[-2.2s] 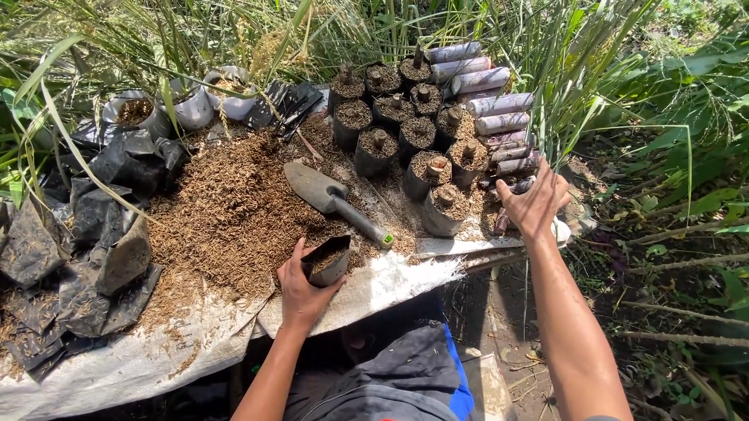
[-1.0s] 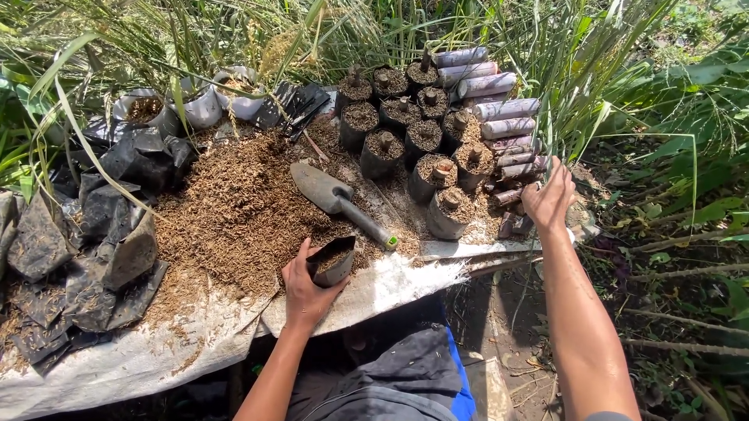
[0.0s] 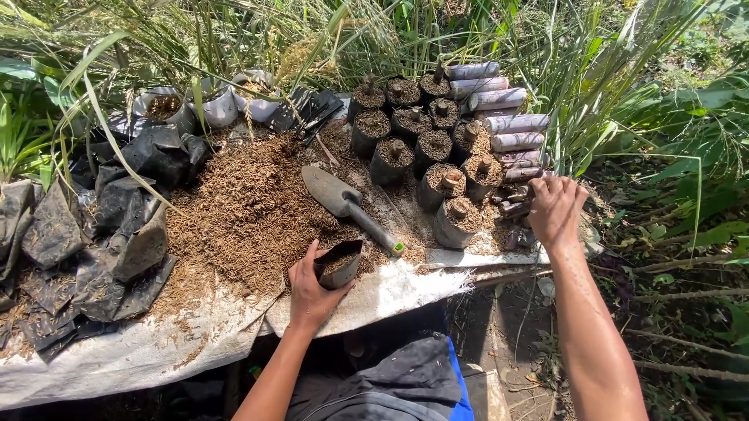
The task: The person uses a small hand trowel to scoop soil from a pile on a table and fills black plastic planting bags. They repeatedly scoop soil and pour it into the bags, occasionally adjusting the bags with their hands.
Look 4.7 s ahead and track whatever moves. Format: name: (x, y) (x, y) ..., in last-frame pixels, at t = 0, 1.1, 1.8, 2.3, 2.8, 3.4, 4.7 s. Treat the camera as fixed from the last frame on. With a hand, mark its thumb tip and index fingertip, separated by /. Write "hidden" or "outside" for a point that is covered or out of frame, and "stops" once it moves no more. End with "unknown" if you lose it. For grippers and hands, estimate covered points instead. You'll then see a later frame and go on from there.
hand trowel with grey-green handle: (350, 207) (350, 207) (350, 207) (350, 207) (350, 207) (350, 207) (374, 205)
short stem cutting: hidden (349, 252) (347, 254) (347, 255) (334, 255) (332, 256) (324, 254)
left hand: (353, 286)/(314, 242) (353, 284)/(316, 243) (352, 283)/(316, 242) (352, 282)/(313, 241) (344, 277)/(307, 244) (345, 276)/(306, 245) (351, 278)/(320, 255)
right hand: (544, 202)/(539, 186) (349, 264)/(343, 244) (349, 265)/(341, 245) (350, 267)/(343, 243) (338, 265)/(328, 244) (332, 266)/(328, 244) (392, 242)/(388, 223)

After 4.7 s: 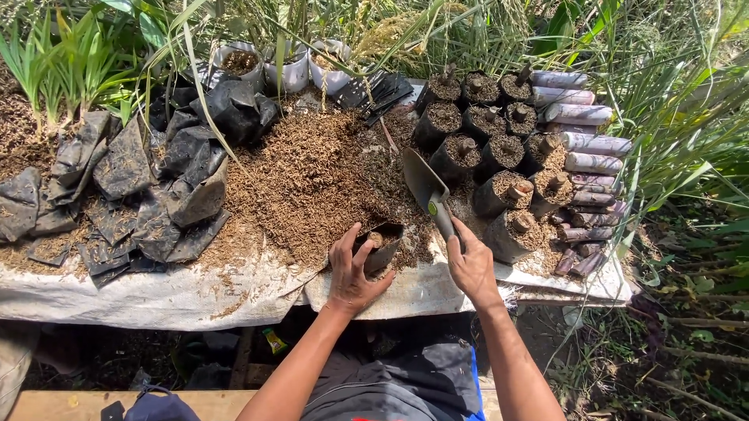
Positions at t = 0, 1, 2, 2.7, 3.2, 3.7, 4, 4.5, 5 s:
hand trowel with grey-green handle: (434, 201) (421, 222) (411, 208) (428, 202) (471, 221) (475, 230) (470, 223) (457, 207) (457, 205)
right hand: (446, 243)/(444, 222) (437, 264)/(437, 244) (422, 221)/(424, 207) (448, 207)/(441, 206) (503, 217)/(490, 228) (508, 219)/(501, 231) (490, 206)/(491, 223) (478, 180)/(479, 205) (473, 177)/(476, 197)

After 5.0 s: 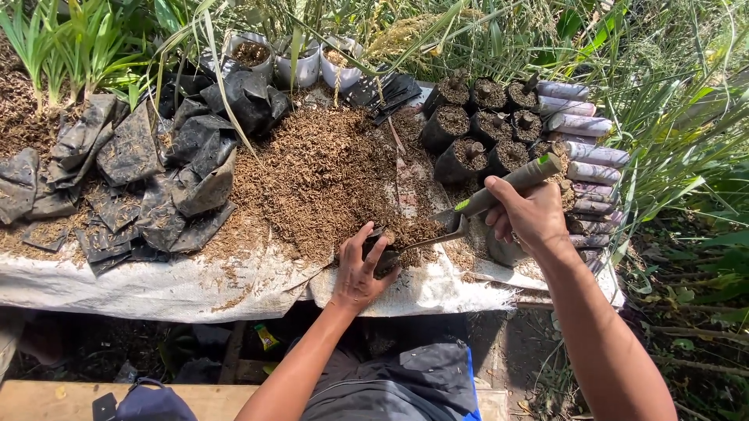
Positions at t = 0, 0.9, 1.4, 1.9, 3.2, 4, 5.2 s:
hand trowel with grey-green handle: (467, 207) (464, 211) (466, 207) (458, 202) (430, 212) (449, 214) (459, 216)
right hand: (486, 180)/(487, 200) (473, 177)/(474, 215) (479, 177)/(477, 213) (472, 177)/(469, 191) (448, 226)/(429, 208) (467, 231)/(453, 212) (475, 202)/(472, 196)

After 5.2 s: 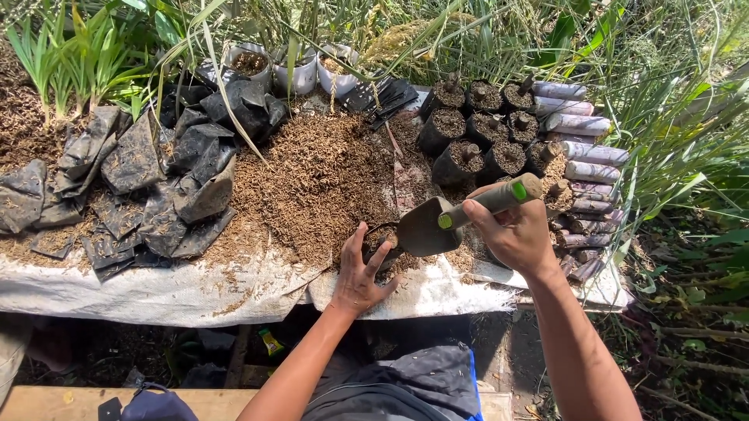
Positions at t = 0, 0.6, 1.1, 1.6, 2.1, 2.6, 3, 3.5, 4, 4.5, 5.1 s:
hand trowel with grey-green handle: (453, 218) (442, 174) (421, 201) (414, 205) (448, 211) (479, 227) (470, 208) (433, 197) (422, 204) (423, 218) (469, 199)
right hand: (468, 203)/(466, 197) (452, 183)/(461, 168) (432, 213)/(437, 199) (433, 216)/(429, 212) (485, 218)/(466, 219) (517, 227)/(506, 221) (509, 199)/(495, 191) (458, 192)/(443, 175) (451, 212)/(427, 195) (455, 231)/(431, 219) (494, 190)/(490, 176)

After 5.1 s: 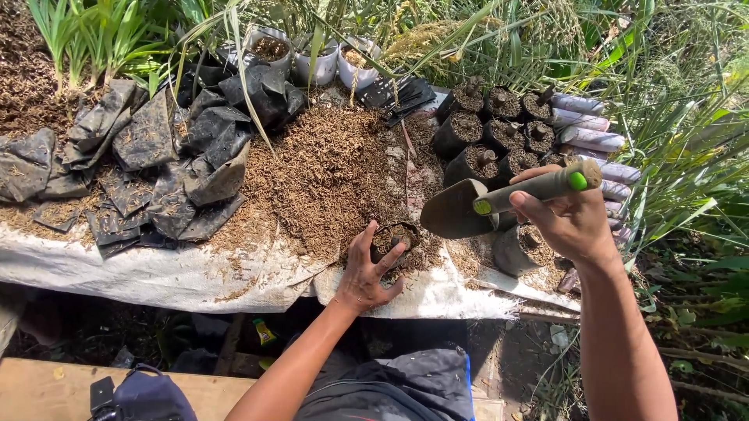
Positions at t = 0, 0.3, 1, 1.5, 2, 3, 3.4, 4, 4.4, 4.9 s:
hand trowel with grey-green handle: (489, 205) (482, 216) (477, 244) (476, 258) (479, 277) (472, 306) (419, 299) (508, 261) (452, 246) (432, 252)
left hand: (407, 275)/(402, 246) (402, 274)/(406, 245) (402, 276)/(405, 246) (399, 273)/(388, 238) (398, 274)/(380, 234) (402, 268)/(379, 231) (401, 272)/(376, 232) (402, 268)/(376, 228) stops
right hand: (516, 198)/(512, 183) (510, 198)/(507, 203) (487, 226)/(483, 258) (489, 246)/(486, 267) (500, 274)/(498, 279) (484, 327)/(502, 306) (414, 328)/(426, 302) (524, 287)/(539, 269) (450, 274)/(464, 251) (435, 263)/(440, 257)

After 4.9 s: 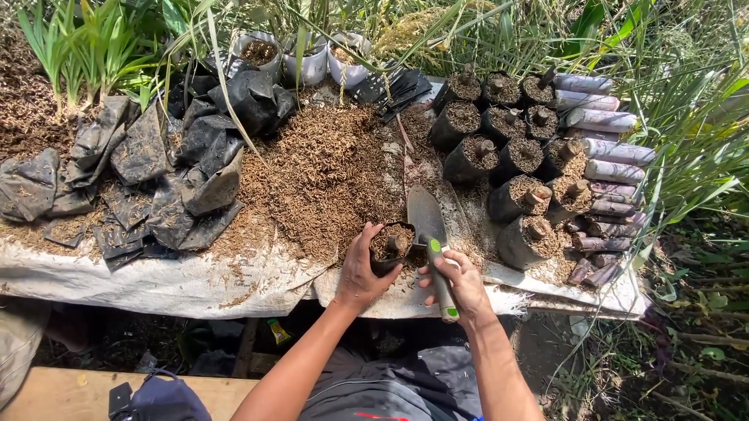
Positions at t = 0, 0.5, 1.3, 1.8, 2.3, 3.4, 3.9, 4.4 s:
hand trowel with grey-green handle: (434, 248) (443, 223) (468, 191) (458, 194) (459, 198) (449, 210) (443, 230) (445, 242)
left hand: (400, 266)/(371, 224) (400, 267)/(372, 225) (400, 264)/(372, 223) (398, 264)/(381, 239) (398, 264)/(390, 242) (397, 263)/(384, 239) (398, 262)/(385, 235) (400, 263)/(383, 233)
right hand: (436, 259)/(442, 253) (442, 256)/(448, 232) (435, 212)/(453, 190) (424, 217)/(440, 196) (423, 221)/(433, 204) (414, 228)/(429, 216) (405, 243)/(418, 234) (404, 253)/(411, 242)

